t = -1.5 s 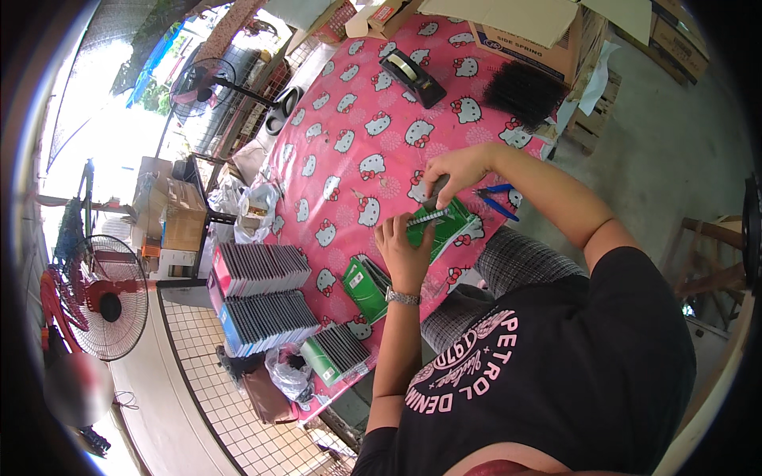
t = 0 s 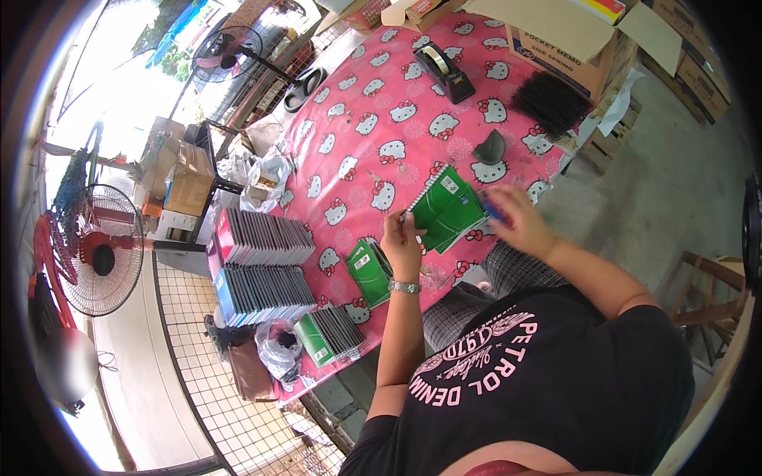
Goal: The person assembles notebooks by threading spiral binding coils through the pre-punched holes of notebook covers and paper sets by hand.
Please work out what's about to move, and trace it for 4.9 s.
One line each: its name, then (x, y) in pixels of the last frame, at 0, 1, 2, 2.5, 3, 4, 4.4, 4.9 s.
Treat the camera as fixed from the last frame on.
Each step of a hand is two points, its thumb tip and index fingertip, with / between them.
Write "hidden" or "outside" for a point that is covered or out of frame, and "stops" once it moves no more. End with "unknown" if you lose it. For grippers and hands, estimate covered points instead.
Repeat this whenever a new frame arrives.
dark curved rubber pad: (489, 148) (489, 148) (489, 148) (489, 148) (489, 148) (471, 189) (469, 191) (449, 193)
blue-handled pliers: (493, 209) (502, 194) (526, 197) stops
green pocket notebook: (441, 202) (372, 243) (371, 270) stops
green pocket notebook: (460, 226) (460, 226) (443, 198) (433, 206) (441, 206) (456, 211) (447, 211) (448, 211)
black spiral binding coil: (424, 192) (370, 239) hidden hidden hidden hidden hidden hidden
black spiral binding coil: hidden hidden (467, 171) (460, 190) (459, 202) (458, 210) (453, 209) (447, 208)
left hand: (412, 215)/(405, 210) (352, 247)/(351, 239) (434, 214)/(434, 201) (450, 204)/(444, 194) (456, 208)/(451, 199) (461, 220)/(445, 207) (462, 217)/(443, 205) (443, 216)/(427, 206)
right hand: (494, 226)/(491, 194) (495, 212)/(490, 188) (484, 165)/(477, 160) (479, 195)/(461, 180) (469, 168)/(465, 152) (484, 206)/(458, 196) (486, 203)/(458, 195) (461, 197)/(437, 190)

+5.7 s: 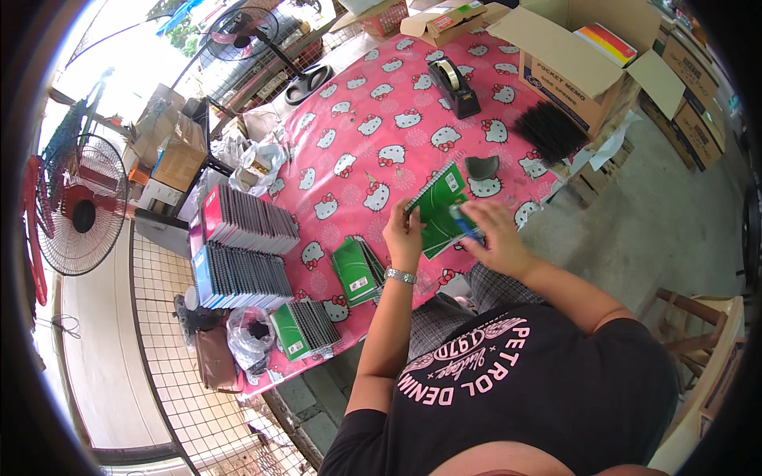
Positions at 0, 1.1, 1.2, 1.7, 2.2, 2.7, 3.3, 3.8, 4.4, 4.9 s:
dark curved rubber pad: (482, 167) (482, 167) (482, 167) (482, 167) (482, 167) (482, 167) (482, 167) (473, 164) (461, 199) (455, 200)
blue-handled pliers: (467, 226) (498, 218) stops
green pocket notebook: (436, 198) (350, 273) stops
green pocket notebook: (444, 232) (444, 232) (444, 232) (441, 216) (422, 214) (420, 218) (423, 221) (426, 221) (436, 222) (437, 220)
black spiral binding coil: hidden hidden hidden hidden (455, 202) (453, 206) (448, 215) (443, 220) stops
left hand: (414, 208)/(412, 203) (342, 294)/(331, 294) (347, 293)/(334, 291) (450, 243)/(452, 229) (433, 219)/(433, 205) (448, 217)/(442, 205) (453, 223)/(448, 213) (445, 228)/(441, 214) (447, 225)/(431, 211) (446, 226)/(430, 210)
right hand: (468, 241)/(467, 206) (494, 228)/(489, 203) (503, 194)/(503, 179) (520, 137)/(520, 134) (474, 199)/(460, 190) (470, 211)/(455, 195) (462, 177)/(455, 171) (462, 178)/(464, 161) (466, 199)/(445, 200) (464, 203)/(444, 205)

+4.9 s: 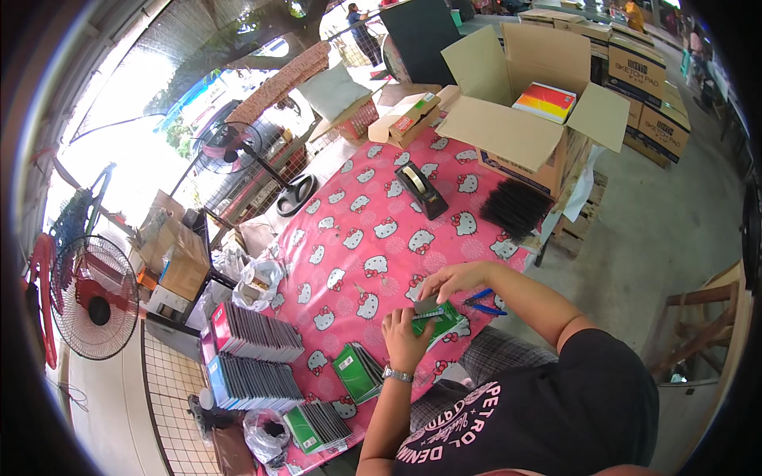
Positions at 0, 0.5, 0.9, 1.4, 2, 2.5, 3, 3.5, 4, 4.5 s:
dark curved rubber pad: (426, 305) (421, 296) (416, 307) (409, 301) (452, 264) stops
blue-handled pliers: (481, 302) (481, 302) (481, 302) (481, 302) (481, 302) (455, 315) (423, 335) (419, 337) (409, 338) (410, 339)
green pocket notebook: (420, 320) (422, 315) (421, 319) (416, 320) (421, 309) (422, 317) (413, 307) (409, 307) (412, 308) (415, 309)
black spiral binding coil: (424, 315) (423, 311) (422, 314) (418, 314) (412, 297) (416, 301) (404, 302) (401, 300) (404, 302) (408, 303)
left hand: (432, 323)/(414, 312) (418, 321)/(412, 310) (407, 323)/(401, 313) (412, 320)/(400, 310) (400, 316)/(395, 314) (403, 313)/(396, 316) (405, 314)/(394, 325) (397, 322)/(392, 325) (393, 323)/(392, 326) (398, 330)/(396, 322)
right hand: (440, 303)/(424, 306) (433, 293)/(423, 294) (427, 301)/(417, 300) (421, 297)/(413, 301) (470, 290)/(462, 268) (464, 321)/(459, 295) (435, 345)/(427, 316) (432, 350)/(422, 321) (425, 348)/(415, 320) (426, 346)/(415, 322)

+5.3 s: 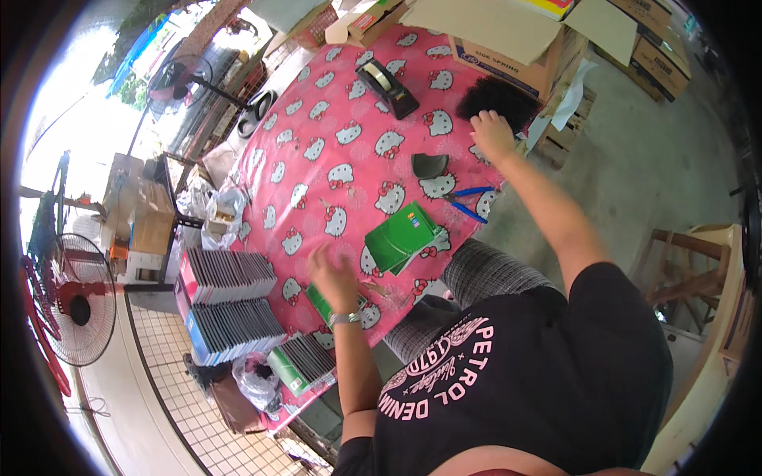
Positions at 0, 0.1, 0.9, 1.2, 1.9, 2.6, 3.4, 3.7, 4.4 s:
dark curved rubber pad: (430, 165) (430, 165) (430, 165) (430, 165) (430, 165) (394, 186) (399, 208) (396, 212) (382, 216)
green pocket notebook: (398, 236) (405, 230) (376, 228) (376, 227) (374, 233) (373, 234) stops
black spiral binding coil: hidden hidden (407, 215) (408, 216) (407, 219) (392, 233) stops
left hand: (349, 254)/(335, 244) (380, 248)/(366, 234) (397, 225)/(390, 218) (398, 224)/(390, 218) (408, 226)/(400, 214) (402, 237)/(391, 227) (403, 234)/(386, 223) (383, 234)/(372, 224) (385, 236)/(372, 225)
right hand: (475, 134)/(478, 130) (480, 127)/(482, 124) (417, 212)/(408, 206) (419, 213)/(405, 208) (416, 227)/(398, 195) (413, 183)/(402, 181) (420, 215)/(398, 210) (409, 212)/(388, 209) (400, 219)/(381, 218)

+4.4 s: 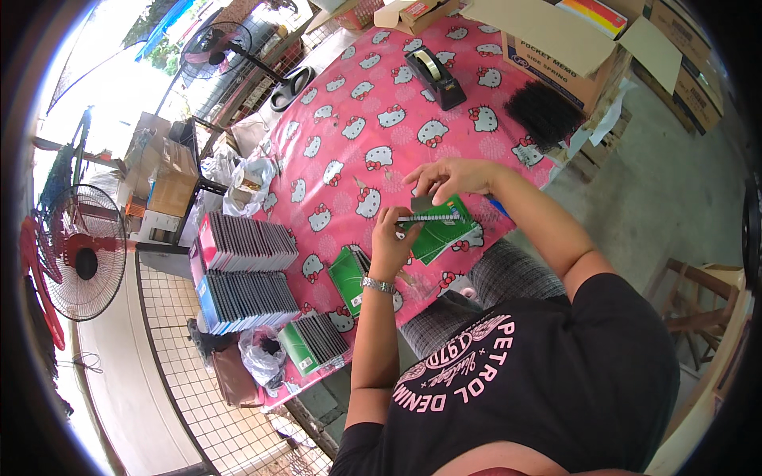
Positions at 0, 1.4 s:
dark curved rubber pad: (423, 203) (461, 172)
blue-handled pliers: (497, 205) (430, 245)
green pocket notebook: (426, 223) (421, 207)
black spiral binding coil: (427, 218) (412, 199)
left hand: (419, 225)/(408, 212) (398, 220)/(393, 217)
right hand: (441, 209)/(421, 205) (441, 260)/(432, 225)

